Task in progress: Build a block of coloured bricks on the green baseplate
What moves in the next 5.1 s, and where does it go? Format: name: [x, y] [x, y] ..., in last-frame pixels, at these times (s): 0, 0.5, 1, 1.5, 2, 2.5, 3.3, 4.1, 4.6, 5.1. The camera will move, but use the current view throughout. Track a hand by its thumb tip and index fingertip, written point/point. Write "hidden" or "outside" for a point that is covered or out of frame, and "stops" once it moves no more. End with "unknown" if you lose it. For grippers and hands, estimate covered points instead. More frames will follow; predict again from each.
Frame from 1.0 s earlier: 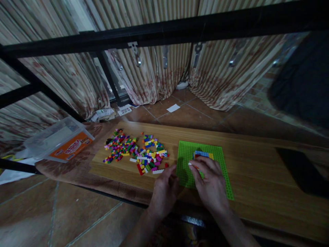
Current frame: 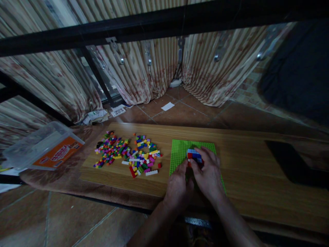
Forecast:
long white brick: [152, 173] [152, 173] [152, 173] [152, 172] [172, 167] [195, 168] [194, 163] stops
left hand: [191, 178]/[190, 160] [193, 177]/[190, 160] [163, 183]/[164, 170] [150, 175]/[154, 171] [170, 171]/[171, 170] [191, 169]/[196, 168] [189, 162]/[188, 161] [190, 162]/[189, 161] [190, 161]/[189, 160] [182, 167]/[181, 168]
right hand: [193, 159]/[195, 149] [193, 158]/[195, 148] [215, 173]/[215, 161] [252, 199]/[247, 188] [242, 194]/[235, 183] [206, 172]/[201, 164] [202, 163]/[199, 164] [204, 161]/[208, 154] [202, 162]/[204, 154] [212, 167]/[214, 159]

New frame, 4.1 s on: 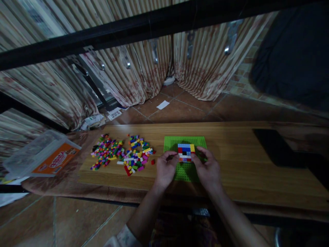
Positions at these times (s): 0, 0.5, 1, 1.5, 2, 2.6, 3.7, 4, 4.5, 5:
left hand: [180, 156]/[179, 155] [180, 155]/[179, 155] [172, 161]/[172, 162] [157, 175]/[159, 175] [133, 175]/[135, 172] [137, 171]/[138, 167] [146, 171]/[152, 166] [119, 165]/[120, 161] [120, 167]/[125, 164] [119, 168]/[124, 164]
right hand: [193, 154]/[197, 147] [191, 155]/[194, 147] [199, 158]/[202, 151] [183, 182]/[180, 178] [170, 188]/[169, 185] [169, 190]/[168, 187] stops

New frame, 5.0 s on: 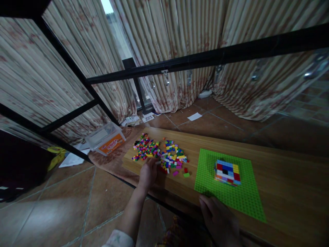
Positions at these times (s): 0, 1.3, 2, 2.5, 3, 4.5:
long red brick: [161, 170] [205, 183] [223, 176] [222, 176] [222, 176] hidden
left hand: [155, 163]/[159, 162] [201, 182]/[200, 183] [220, 173]/[220, 175] [219, 170]/[217, 171] [220, 170]/[218, 170] [259, 176]/[242, 164]
right hand: [202, 204]/[200, 200] [221, 195]/[217, 186] [236, 181]/[230, 176] [236, 178]/[234, 176] [232, 176]/[233, 176] [276, 222]/[269, 214]

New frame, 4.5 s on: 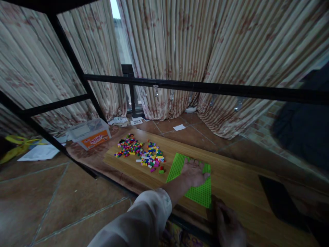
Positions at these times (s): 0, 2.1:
left hand: [212, 175]/[204, 167] [130, 155]/[134, 152]
right hand: [218, 209]/[217, 205] [206, 220]/[209, 209]

